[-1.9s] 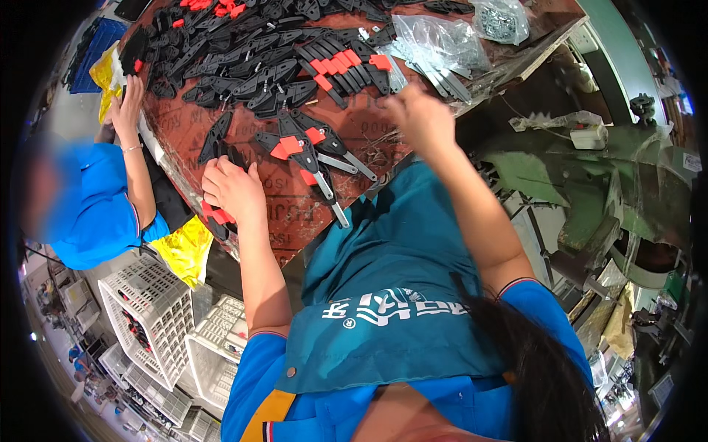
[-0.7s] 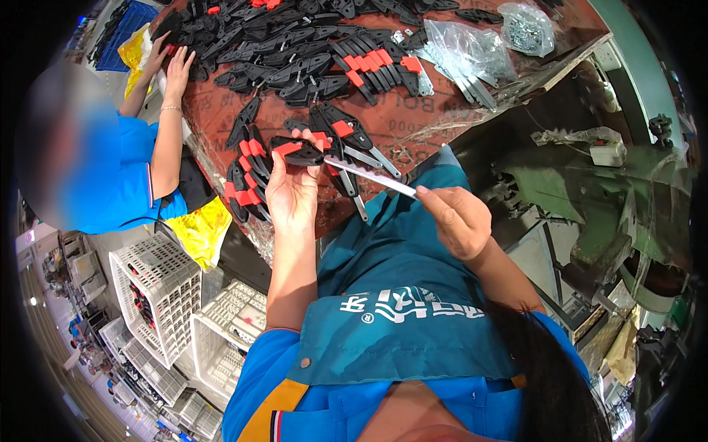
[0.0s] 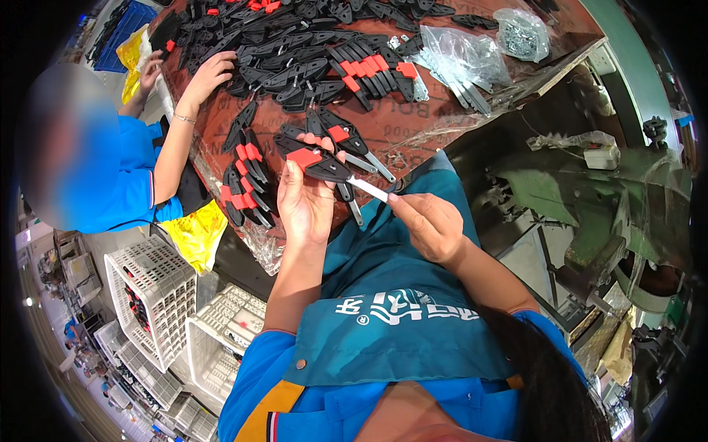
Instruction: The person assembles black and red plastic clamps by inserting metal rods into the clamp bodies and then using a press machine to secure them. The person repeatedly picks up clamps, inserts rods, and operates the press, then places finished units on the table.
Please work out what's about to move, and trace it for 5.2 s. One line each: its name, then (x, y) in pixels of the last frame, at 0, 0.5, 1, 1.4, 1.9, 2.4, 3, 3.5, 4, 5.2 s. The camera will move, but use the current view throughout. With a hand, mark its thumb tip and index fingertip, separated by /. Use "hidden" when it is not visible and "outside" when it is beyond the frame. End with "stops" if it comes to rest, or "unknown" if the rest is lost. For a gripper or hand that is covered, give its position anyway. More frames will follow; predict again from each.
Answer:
black and red clamp: (313, 161) (319, 170) (320, 185) (328, 134) (340, 124) stops
black and red clamp: hidden hidden hidden hidden hidden (289, 163) (287, 161) (331, 182) (337, 146) (322, 148)
notched metal rod: (365, 187) (368, 210) (360, 217) (352, 165) (353, 164) (353, 164) (353, 164) hidden hidden hidden
notched metal rod: hidden hidden hidden hidden (472, 88) (414, 130) (351, 211) (372, 210) (368, 182) hidden
left hand: (288, 160)/(300, 139) (299, 173)/(311, 136) (297, 149)/(316, 153) (264, 154)/(241, 144) (260, 149)/(241, 149) (260, 162)/(285, 138) (260, 167)/(284, 141) (283, 165)/(311, 141) (248, 147)/(230, 148) (233, 172)/(228, 148)
right hand: (402, 215)/(392, 196) (389, 213)/(394, 245) (368, 224)/(377, 245) (353, 171)/(360, 191) (452, 90)/(464, 90) (424, 168)/(424, 179) (381, 236)/(386, 240) (373, 212)/(376, 218) (370, 187)/(373, 187) (346, 172)/(364, 173)

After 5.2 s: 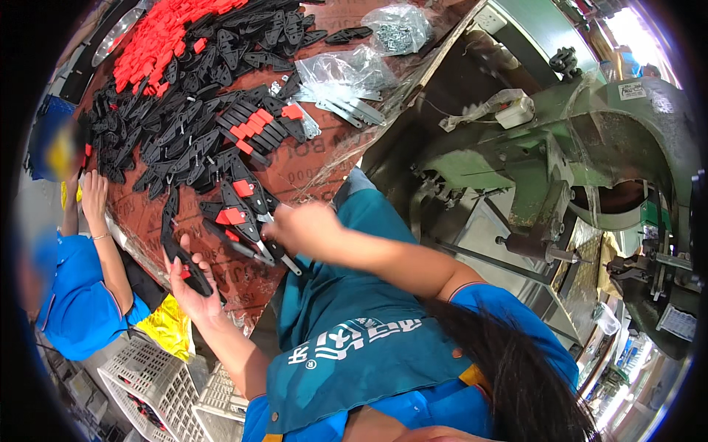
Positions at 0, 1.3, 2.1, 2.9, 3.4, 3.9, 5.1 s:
black and red clamp: (239, 217) hidden (213, 260) stops
black and red clamp: (188, 269) (208, 250) (253, 245) (239, 225) (222, 246) (241, 210) (241, 210)
black and red clamp: hidden hidden hidden (160, 260) (184, 260) (207, 259) (210, 246)
notched metal rod: hidden (284, 274) (305, 261) (285, 247) (271, 259) (259, 253) (259, 253)
left hand: (172, 262)/(163, 240) (185, 262)/(193, 228) (228, 241)/(239, 215) (167, 246)/(162, 249) (199, 222)/(194, 221) (182, 255)/(194, 234) (187, 248)/(209, 224)
right hand: (271, 229)/(288, 222) (325, 277)/(327, 280) (304, 258)/(307, 264) (286, 252)/(292, 260) (279, 266)/(286, 265) (313, 149)/(327, 141) (336, 259)/(319, 251)

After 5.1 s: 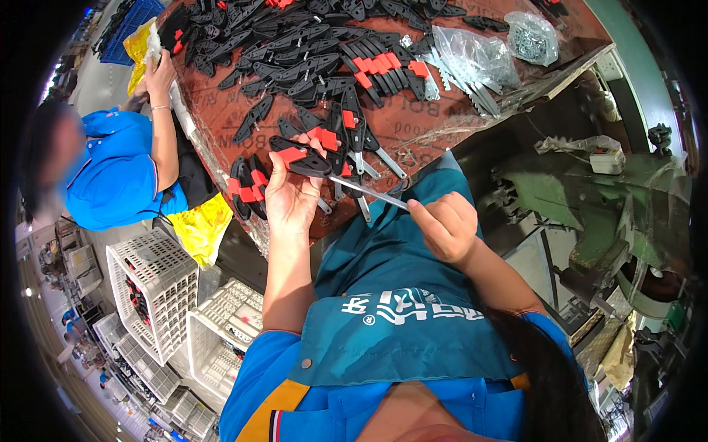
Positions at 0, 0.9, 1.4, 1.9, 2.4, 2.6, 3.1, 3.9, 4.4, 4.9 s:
black and red clamp: (299, 157) (309, 168) (320, 168) (328, 185) (307, 140) (298, 144) stops
black and red clamp: hidden hidden hidden hidden (257, 176) (260, 172) (262, 170) (301, 167) (293, 169) (328, 185)
notched metal rod: (371, 192) (373, 203) (369, 212) (372, 217) (335, 175) (319, 188) (319, 188) hidden hidden hidden
notched metal rod: hidden hidden hidden hidden hidden hidden (435, 77) (408, 147) (360, 211) (371, 210)
left hand: (265, 155)/(296, 140) (284, 171)/(299, 142) (297, 171)/(315, 146) (287, 150)/(305, 147) (272, 179)/(248, 173) (264, 177)/(245, 176) (247, 168)/(257, 144) (274, 173)/(296, 145) (269, 177)/(289, 148) (301, 192)/(311, 155)
right hand: (417, 219)/(410, 204) (391, 216)/(379, 226) (382, 219)/(377, 241) (380, 221)/(378, 238) (340, 196)/(349, 176) (407, 135)/(417, 123) (435, 100)/(447, 100) (436, 159)/(441, 151) (393, 220)/(374, 225) (374, 208)/(377, 223)

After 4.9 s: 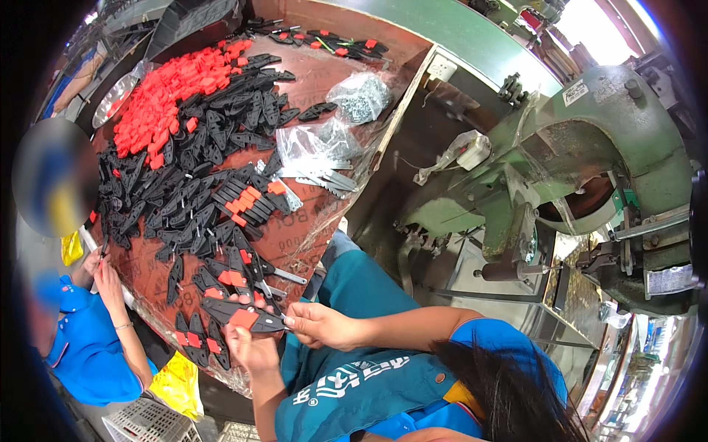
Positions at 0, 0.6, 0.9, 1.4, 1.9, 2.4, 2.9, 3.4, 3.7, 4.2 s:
black and red clamp: (243, 317) (234, 321) (234, 291) (240, 276) stops
black and red clamp: hidden hidden hidden (219, 331) (223, 340) (229, 363) (229, 349) (226, 337) (241, 339) (256, 340)
notched metal rod: (287, 322) (282, 330) (281, 300) hidden hidden hidden hidden hidden hidden hidden
notched metal rod: hidden hidden hidden hidden (318, 178) (317, 213) (310, 239) (282, 336) (288, 336) (297, 342)
left hand: (229, 330)/(226, 298) (215, 304)/(227, 299) (194, 307)/(194, 297) (230, 339)/(210, 332) (234, 341)/(214, 339) (213, 348)/(220, 344) (213, 355)/(218, 326) (205, 348)/(209, 327) (229, 347)/(227, 326) (226, 327)/(244, 315)
right hand: (287, 319)/(297, 328) (289, 337)/(298, 345) (288, 309)/(296, 313) (284, 286)/(287, 262) (330, 186)/(341, 176) (321, 206)/(317, 197) (329, 224)/(321, 222) (321, 332)/(311, 335) (315, 338)/(303, 337) (294, 344)/(307, 356)

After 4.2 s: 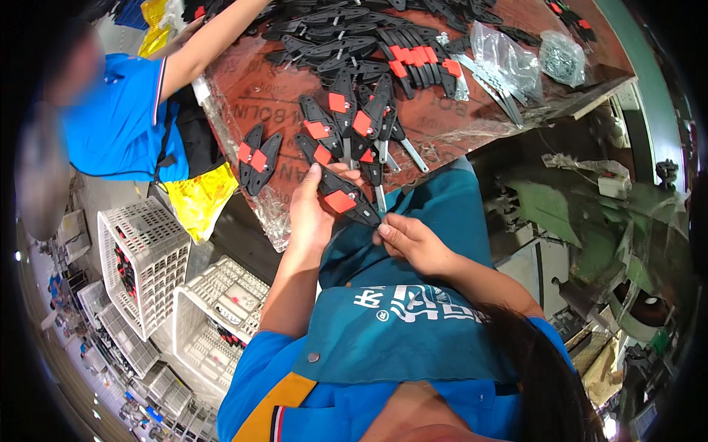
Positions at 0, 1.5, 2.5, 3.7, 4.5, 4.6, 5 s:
black and red clamp: (344, 199) (329, 126) stops
black and red clamp: (263, 162) (344, 175) (310, 161) (284, 160) stops
black and red clamp: (249, 154) (249, 154) (249, 154) (253, 148) (289, 150) (302, 148) (307, 156)
notched metal rod: hidden (486, 91) (381, 204) (316, 211) hidden hidden hidden
notched metal rod: hidden hidden hidden (495, 108) (374, 191) (365, 204) (367, 203)
left hand: (313, 166)/(341, 165) (311, 162)/(345, 147) (280, 162)/(304, 136) (261, 163)/(244, 154) (265, 153)/(288, 120) (271, 150)/(298, 123) (279, 161)/(305, 132)
right hand: (379, 227)/(380, 247) (500, 108)/(509, 107) (408, 217)/(400, 223) (506, 118)/(509, 109) (404, 205)/(398, 211) (392, 217)/(388, 225) (396, 211)/(389, 227)

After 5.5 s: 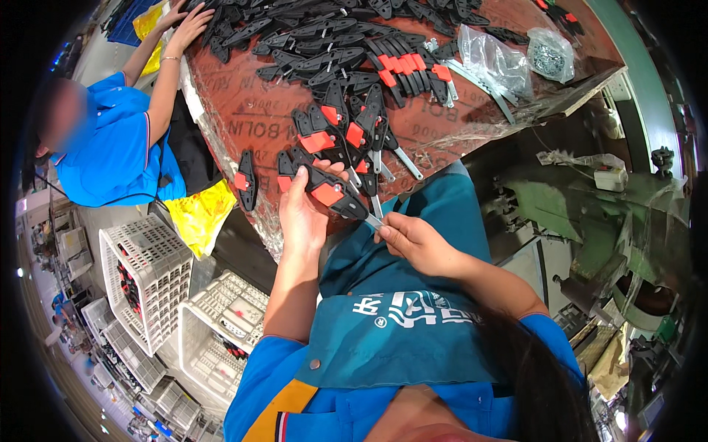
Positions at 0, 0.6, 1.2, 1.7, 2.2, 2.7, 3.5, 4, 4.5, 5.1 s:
black and red clamp: (330, 191) (279, 185) (292, 170) stops
black and red clamp: (246, 181) (246, 181) (243, 178) (282, 198) (303, 197) (328, 212) (316, 209) (330, 198) (342, 205) (334, 209)
notched metal rod: (374, 222) (309, 220) (326, 208) hidden hidden hidden hidden hidden hidden hidden
notched metal rod: hidden hidden (503, 108) (354, 210) (357, 230) (373, 232) (362, 238) (387, 237) (388, 236) (372, 239)
left hand: (295, 168)/(322, 159) (265, 169)/(265, 166) (263, 176)/(240, 178) (251, 177)/(269, 153) (254, 163)/(278, 179) (278, 166)/(305, 184) (273, 169)/(303, 174) (320, 205)/(341, 164) (323, 163)/(341, 169) (319, 179)/(337, 178)
right hand: (379, 227)/(379, 242) (467, 114)/(476, 111) (503, 126)/(506, 127) (386, 233)/(386, 238) (386, 246)/(399, 250) (381, 238)/(394, 248) (376, 251)/(387, 273) (402, 248)/(412, 271) (389, 241)/(399, 257) (368, 245)/(380, 256)

